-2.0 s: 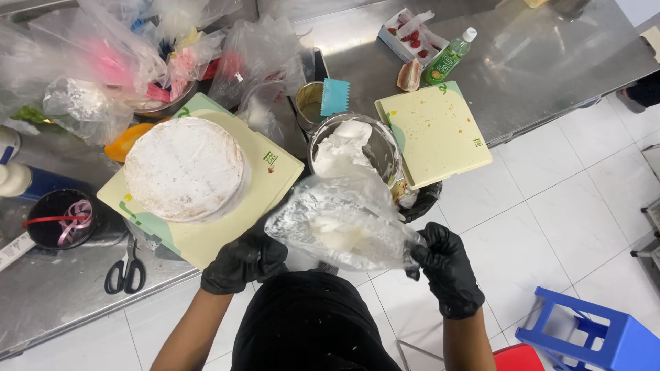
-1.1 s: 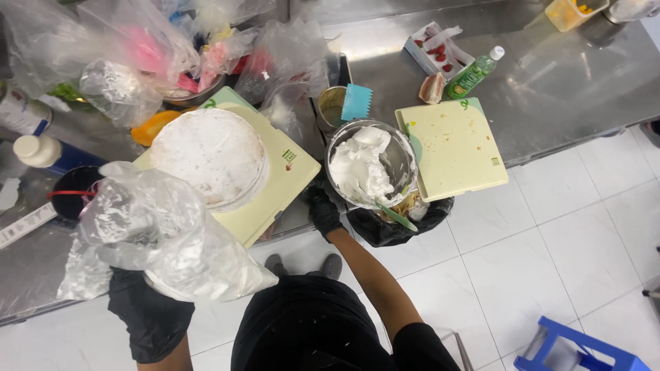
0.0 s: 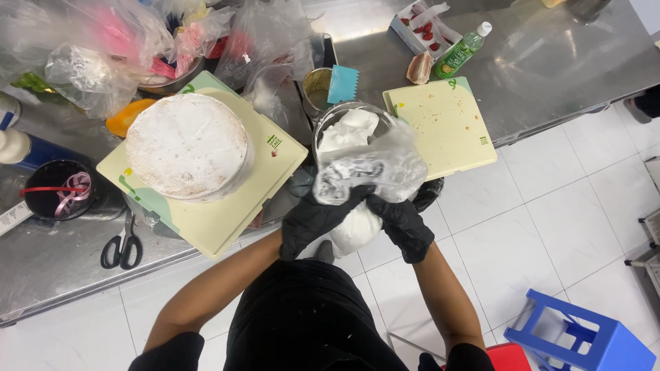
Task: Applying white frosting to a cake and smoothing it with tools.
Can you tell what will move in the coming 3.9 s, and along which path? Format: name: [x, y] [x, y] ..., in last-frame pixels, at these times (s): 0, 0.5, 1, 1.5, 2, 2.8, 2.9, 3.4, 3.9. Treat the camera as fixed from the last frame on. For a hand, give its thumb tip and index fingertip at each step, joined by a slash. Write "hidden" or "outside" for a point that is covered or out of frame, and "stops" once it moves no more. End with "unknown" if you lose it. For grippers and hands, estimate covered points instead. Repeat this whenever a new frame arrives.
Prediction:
piping bag of white frosting: [358, 206] [369, 199] [447, 138] [442, 136] [470, 174] [346, 243] [342, 230] [334, 227] [368, 237]
blue-grey cloth: [301, 182] [301, 182] [301, 182] [302, 191] [303, 198] [308, 197] [308, 197] [308, 197] [327, 218]
left hand: [365, 192]/[370, 174] [384, 177]/[387, 173] [318, 229]/[311, 199] [311, 190]/[310, 188] [293, 206]/[292, 193] [297, 199]/[300, 196] [289, 197]/[294, 192] [291, 193]/[296, 181] [303, 198]/[299, 180]
right hand: [377, 194]/[369, 180] [377, 195]/[373, 168] [467, 110]/[452, 114] [463, 109]/[447, 120] [518, 156]/[502, 166] [335, 240]/[338, 227] [329, 227]/[338, 207] [327, 219]/[335, 200] [355, 220]/[357, 204]

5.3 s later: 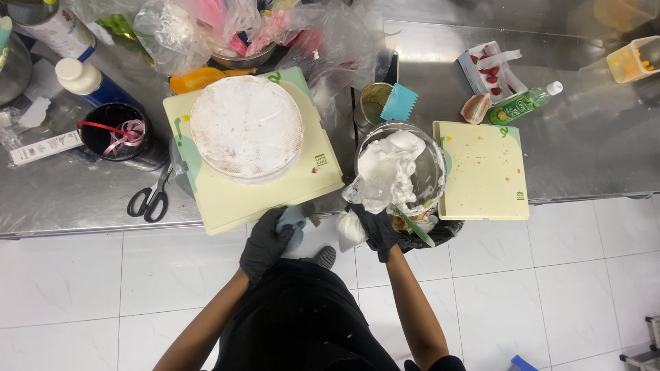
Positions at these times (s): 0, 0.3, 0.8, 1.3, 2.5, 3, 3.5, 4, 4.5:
piping bag of white frosting: [356, 216] [345, 227] [328, 244] [324, 248] [331, 243] [337, 246] [334, 259] [326, 263] [325, 257]
round white frosted cake: [247, 127] [251, 130] [256, 141] [256, 144] stops
pale yellow square cake board: [254, 149] [254, 149] [257, 161] [257, 162] [259, 169] stops
blue-grey cloth: [294, 218] [281, 230] [256, 224] [225, 248] [234, 299] [140, 215] [115, 196] stops
black container with ribbons: [117, 132] [117, 132] [117, 132] [117, 132] [117, 132] [117, 132] [129, 136] [157, 111] [161, 78]
left hand: [292, 227]/[287, 209] [282, 229]/[271, 219] [263, 220]/[255, 208] [263, 238]/[263, 222] [240, 287]/[249, 274] [119, 209]/[116, 201] [128, 152]/[138, 143] [173, 127]/[175, 117] [164, 82]/[171, 76]
right hand: [341, 224]/[334, 217] [335, 228]/[330, 222] [323, 234]/[317, 232] [315, 240]/[310, 232] [345, 246]/[338, 237] [346, 247]/[334, 239] [347, 254]/[330, 242] [341, 258]/[326, 241] [340, 253]/[325, 236]

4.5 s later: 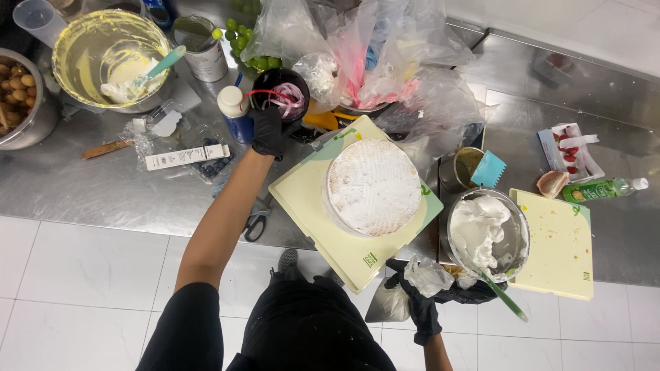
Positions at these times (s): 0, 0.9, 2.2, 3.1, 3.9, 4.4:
piping bag of white frosting: [398, 297] [401, 309] [452, 255] [457, 247] [489, 255] [486, 271]
round white frosted cake: [373, 188] [373, 188] [369, 185] [370, 179] [360, 185] [358, 202]
pale yellow square cake board: [357, 203] [357, 203] [350, 194] [355, 184] [345, 189] [344, 204]
black container with ribbons: [279, 97] [265, 77] [310, 116] stops
left hand: [275, 100]/[280, 94] [292, 108]/[285, 90] [299, 239]/[329, 238] [292, 227]/[327, 228] [304, 238]/[323, 229] [291, 248]/[308, 252]
right hand: [412, 295]/[401, 276] [403, 301]/[403, 292] [493, 253]/[476, 241] [493, 250]/[480, 235] [535, 260]/[517, 247] [537, 269]/[514, 256]

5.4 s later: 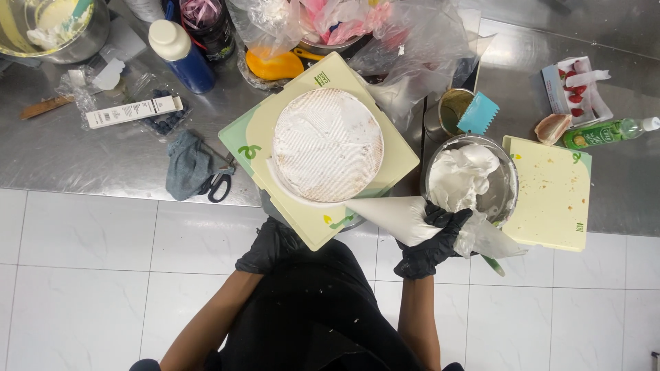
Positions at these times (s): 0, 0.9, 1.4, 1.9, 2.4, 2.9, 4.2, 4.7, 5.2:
piping bag of white frosting: [418, 220] [429, 220] [431, 219] [430, 209] [434, 198] [444, 205] [429, 219] [431, 217] [431, 200]
round white frosted cake: [327, 144] [341, 149] [330, 157] [324, 151] [329, 139] [336, 145] [327, 155] [323, 154] [321, 145]
pale yellow square cake board: [320, 151] [331, 161] [317, 169] [312, 158] [320, 147] [329, 158] [315, 169] [310, 161] [312, 146]
left hand: [279, 212]/[293, 208] [243, 190]/[275, 188] [262, 200]/[276, 191] [241, 199]/[268, 193] [229, 191]/[265, 185] [216, 186]/[256, 177] [306, 224]/[299, 197] [274, 195]/[267, 174] [239, 184]/[268, 181]
right hand: [462, 212]/[448, 223] [481, 213]/[470, 210] [484, 209]/[466, 212] [487, 197]/[475, 195] [497, 197]/[484, 191] [498, 199]/[490, 187] [463, 208]/[448, 202] [450, 205]/[465, 197] [464, 179]/[478, 172]

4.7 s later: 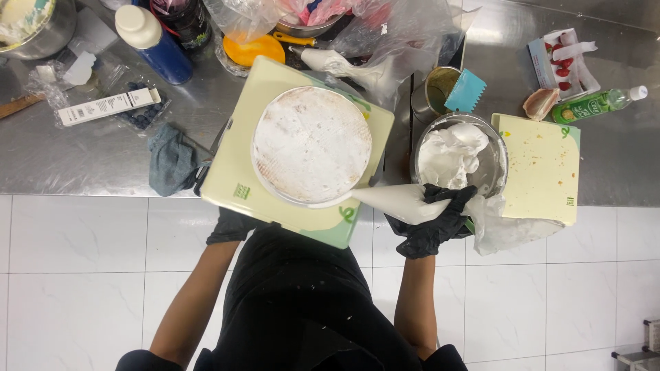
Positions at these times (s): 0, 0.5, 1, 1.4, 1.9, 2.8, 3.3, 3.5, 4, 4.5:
piping bag of white frosting: [425, 204] [424, 187] [432, 183] [436, 184] [431, 182] [420, 192] [417, 196] [420, 193] [438, 185] [439, 184]
pale yellow square cake board: [299, 153] [301, 137] [314, 140] [314, 151] [302, 157] [292, 151] [296, 150] [298, 143] [318, 148] [311, 160]
left hand: [264, 189]/[255, 168] [227, 180]/[258, 176] [230, 185]/[265, 182] [207, 177]/[243, 169] [201, 176]/[238, 167] [282, 200]/[284, 184] [253, 181]/[266, 168] [202, 173]/[229, 162] [213, 185]/[241, 176] [212, 178]/[247, 172]
right hand: [444, 191]/[458, 183] [456, 164]/[471, 156] [493, 172]/[464, 175] [493, 170]/[476, 172] [486, 165]/[467, 164] [443, 180]/[438, 163] [447, 173]/[441, 168] [455, 170]/[449, 166] [479, 164]/[465, 166] [478, 163]/[469, 160]

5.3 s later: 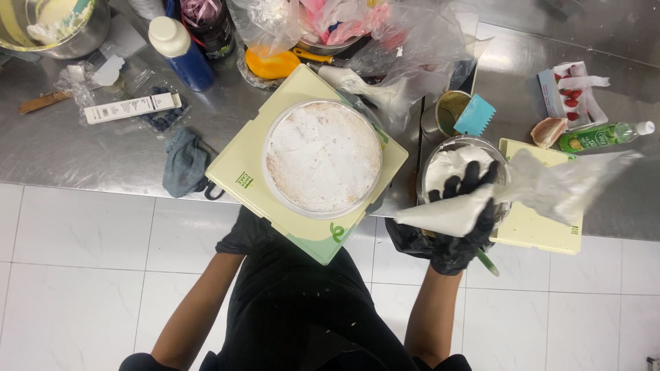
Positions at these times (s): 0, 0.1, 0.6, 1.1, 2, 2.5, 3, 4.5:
piping bag of white frosting: [466, 211] [434, 206] [422, 215] [429, 201] [442, 184] [479, 174] [411, 199] [465, 139]
round white frosted cake: [323, 158] [320, 157] [320, 157] [321, 147] [335, 151] [330, 156] [327, 155] [337, 147]
pale yellow square cake board: [307, 165] [306, 165] [306, 164] [313, 152] [324, 166] [314, 164] [310, 164] [328, 164]
left hand: [282, 213]/[277, 193] [294, 220]/[288, 198] [281, 203]/[284, 191] [243, 192]/[276, 194] [218, 184]/[253, 177] [281, 205]/[263, 170] [276, 207]/[286, 201] [226, 187]/[267, 185]
right hand: [488, 195]/[487, 169] [458, 196]/[456, 179] [458, 192]/[436, 206] [479, 188]/[454, 190] [492, 158]/[473, 167] [506, 174]/[503, 142] [415, 187]/[395, 196] [458, 133]/[440, 148]

